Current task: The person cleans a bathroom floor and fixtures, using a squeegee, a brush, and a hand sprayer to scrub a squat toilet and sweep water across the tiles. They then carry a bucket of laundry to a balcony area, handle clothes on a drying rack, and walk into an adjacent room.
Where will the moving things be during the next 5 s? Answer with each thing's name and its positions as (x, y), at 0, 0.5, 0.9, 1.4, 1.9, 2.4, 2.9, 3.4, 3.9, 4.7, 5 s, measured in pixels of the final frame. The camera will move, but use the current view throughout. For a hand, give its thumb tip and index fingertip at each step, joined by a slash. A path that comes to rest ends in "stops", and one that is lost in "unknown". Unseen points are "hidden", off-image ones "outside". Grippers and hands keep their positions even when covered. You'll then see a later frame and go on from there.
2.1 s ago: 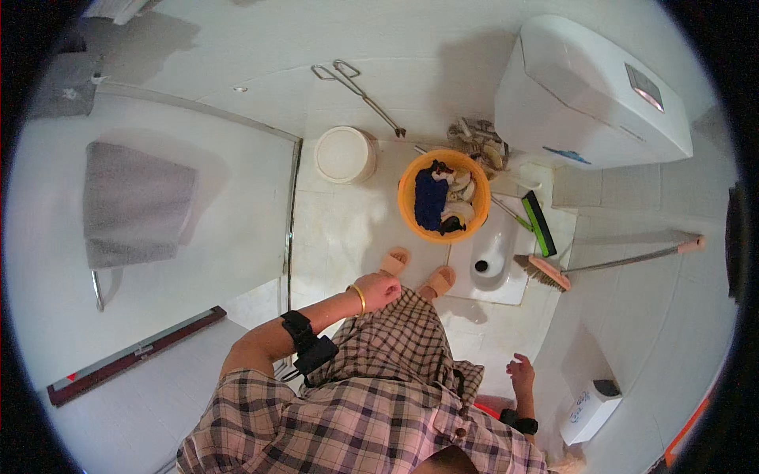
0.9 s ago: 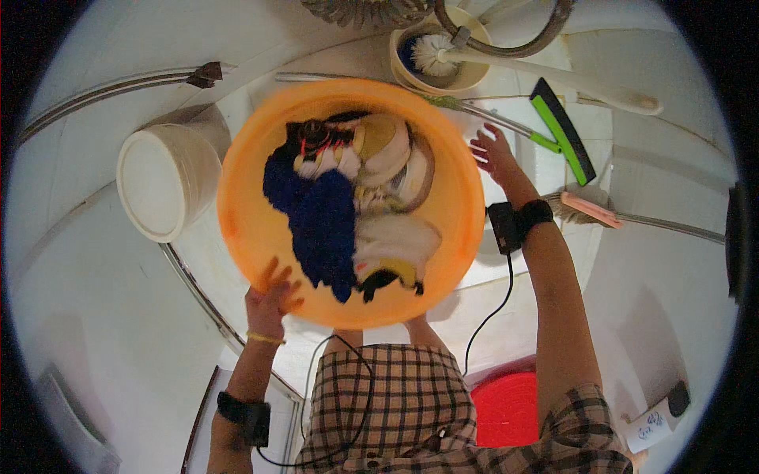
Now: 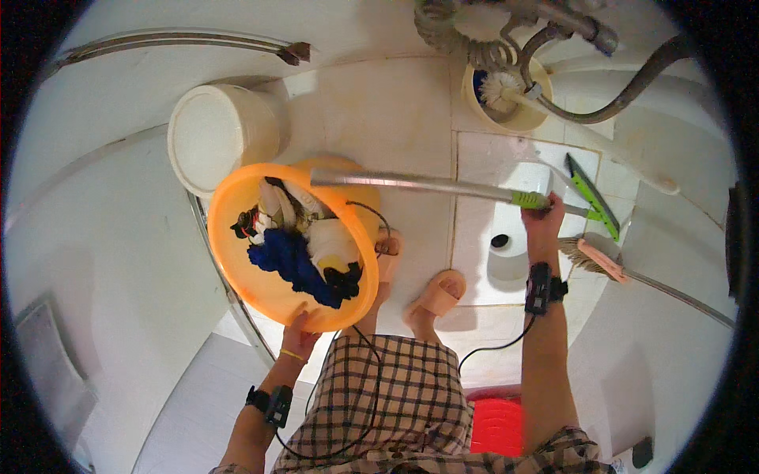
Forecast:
green floor squeegee: (516, 198) (594, 397) (506, 440) (478, 434) (521, 421) (537, 417) (509, 398) (525, 419) (513, 411) (524, 401) (601, 396)
pink broom with metal handle: (598, 260) (598, 260) (598, 260) (598, 260) (598, 260) (598, 260) (598, 260) (598, 260) (603, 259) (512, 244) (481, 213)
left hand: (305, 315)/(306, 303) (321, 357)/(325, 347) (368, 397)/(370, 387) (416, 464)/(404, 452) (471, 432)/(474, 415) (501, 411)/(492, 408) (449, 457)/(440, 460) (714, 282)/(721, 257) unknown
right hand: (553, 193)/(547, 194) (572, 294)/(567, 298) (480, 442)/(487, 426) (441, 422)/(441, 418) (485, 397)/(484, 397) (510, 383)/(504, 384) (481, 402)/(493, 395) (497, 404)/(502, 402) (469, 413)/(483, 403) (472, 397)/(493, 389) (548, 368)/(557, 361)

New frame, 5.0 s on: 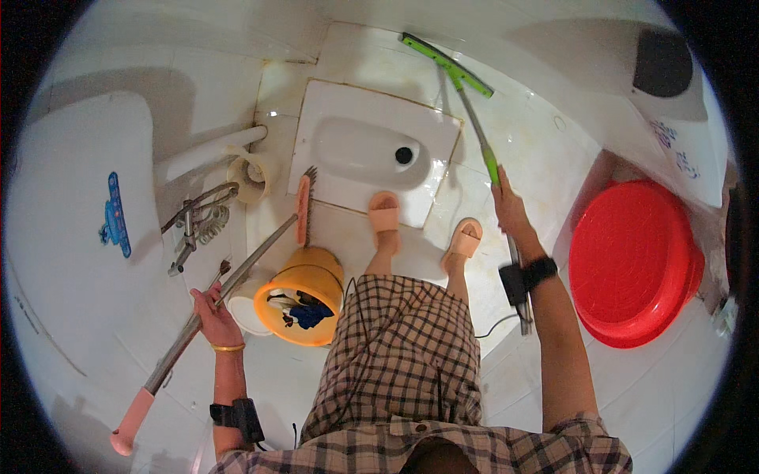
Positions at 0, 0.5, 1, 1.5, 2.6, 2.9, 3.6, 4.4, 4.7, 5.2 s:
green floor squeegee: (490, 164) (455, 198) (431, 232) (452, 183) (419, 269) (430, 260) (417, 241) (469, 203) (471, 179) (536, 273)
pink broom with metal handle: (304, 210) (315, 209) (312, 212) (316, 212) (314, 215) (315, 215) (312, 215) (287, 222) (288, 189) (400, 62)
left hand: (193, 295)/(213, 299) (222, 301)/(237, 308) (231, 321)/(246, 324) (237, 327)/(253, 328) (230, 322)/(247, 321) (228, 319)/(245, 320) (231, 317)/(246, 319) (196, 332)/(212, 335) (157, 332)/(181, 333) (134, 39)/(150, 50)
right hand: (492, 187)/(504, 166) (462, 225)/(469, 199) (444, 258)/(447, 232) (458, 208)/(466, 184) (432, 275)/(421, 271) (446, 274)/(437, 267) (437, 259)/(440, 239) (475, 229)/(483, 204) (474, 210)/(485, 188) (531, 292)/(534, 282)

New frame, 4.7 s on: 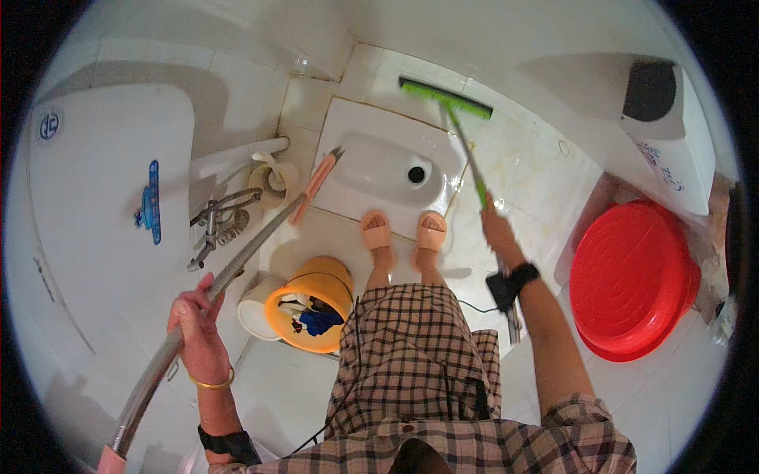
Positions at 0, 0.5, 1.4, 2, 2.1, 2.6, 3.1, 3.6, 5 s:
green floor squeegee: (480, 190) (541, 282) (507, 300) (472, 287) (481, 291) (489, 290) (498, 282) (481, 281) (454, 293)
pink broom with metal handle: (314, 187) (432, 81) (456, 75) (459, 105) stops
metal hand sprayer: (202, 254) (202, 254) (202, 254) (202, 254) (202, 254) (202, 254) (232, 245) (346, 271) (377, 229)
left hand: (182, 297)/(205, 303) (208, 20)/(221, 34) outside (370, 4)/outside (334, 193)/(332, 186) (225, 270)/(213, 262) (241, 243)/(231, 230) (349, 271)/(343, 259) (378, 234)/(368, 228)
right hand: (482, 219)/(493, 199) (535, 299)/(538, 291) (502, 313)/(510, 304) (470, 307)/(478, 294) (479, 309)/(485, 298) (485, 310)/(493, 299) (498, 302)/(511, 286) (483, 294)/(495, 278) (457, 313)/(467, 298)

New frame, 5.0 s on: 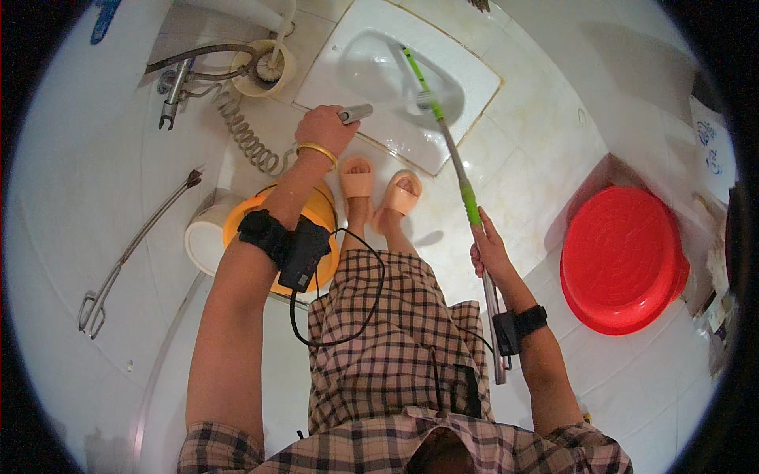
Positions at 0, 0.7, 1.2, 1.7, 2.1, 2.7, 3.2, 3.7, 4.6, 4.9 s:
green floor squeegee: (468, 201) (547, 238) (541, 162) (553, 201) (487, 180) stops
metal hand sprayer: (352, 115) (343, 112) (321, 91) (281, 94) (231, 118) (238, 129) (275, 121) (269, 118) (333, 116) (356, 88)
white and blue toilet brush: (282, 36) (282, 36) (282, 36) (282, 36) (282, 36) (296, 44) (445, 179) (402, 162) (472, 176) (492, 108)
left hand: (354, 125)/(340, 121) (338, 122)/(324, 117) (318, 109)/(302, 108) (298, 115)/(284, 114) (261, 131)/(253, 133) (263, 139)/(253, 140) (288, 137)/(276, 137) (278, 130)/(265, 134) (343, 131)/(330, 134) (358, 103)/(343, 106)
right hand: (476, 229)/(483, 211) (546, 260)/(556, 237) (544, 188)/(552, 162) (552, 218)/(557, 196) (329, 15)/(304, 9) (366, 27)/(355, 19) (485, 235)/(479, 209) (440, 210)/(432, 185) (501, 235)/(500, 211) (527, 168)/(525, 147)

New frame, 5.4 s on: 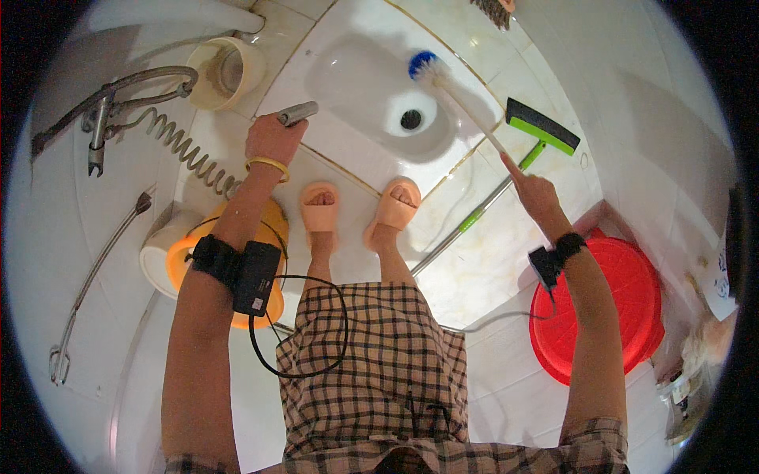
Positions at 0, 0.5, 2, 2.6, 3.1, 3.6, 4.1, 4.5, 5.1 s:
metal hand sprayer: (296, 114) (285, 110) (305, 127) (290, 132) (290, 127) (254, 121) (240, 110) (255, 112) (323, 137)
white and blue toilet brush: (467, 115) (475, 118) (510, 138) (485, 155) (487, 128) (353, 145) (338, 122) (385, 151) (429, 161)
left hand: (305, 123)/(287, 127) (293, 119)/(277, 123) (306, 134)/(292, 136) (294, 140)/(283, 141) (293, 135)/(278, 138) (259, 127)/(242, 132) (246, 116)/(226, 121) (260, 121)/(244, 121) (324, 145)/(309, 142)
right hand: (526, 187)/(515, 160) (540, 194)/(524, 166) (566, 205)/(545, 177) (543, 200)/(519, 174) (507, 212)/(512, 185) (374, 223)/(369, 198) (354, 174)/(357, 149) (386, 205)/(378, 178) (442, 207)/(442, 181)

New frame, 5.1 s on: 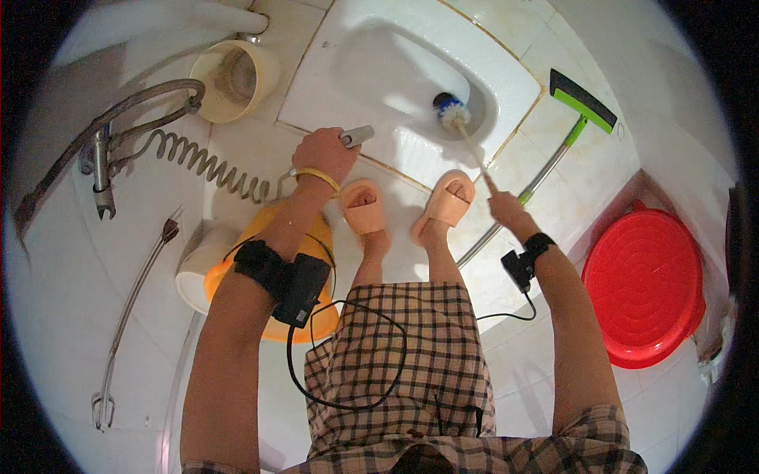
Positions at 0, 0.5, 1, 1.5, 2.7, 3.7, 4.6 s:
metal hand sprayer: (355, 136) (342, 132) (317, 109) (301, 135) (234, 142) (204, 110) (214, 109)
white and blue toilet brush: (471, 147) (457, 132) (403, 91) (452, 95) (394, 123) outside outside
left hand: (356, 145)/(339, 143) (344, 135)/(329, 133) (321, 111)/(306, 112) (306, 139)/(288, 136) (241, 150)/(226, 154) (206, 113)/(198, 126) (221, 108)/(215, 113)
right hand: (489, 198)/(487, 170) (460, 147)/(459, 143) (456, 159)/(440, 127) (481, 164)/(485, 134) (433, 190)/(433, 162) (286, 40)/(308, 10) outside

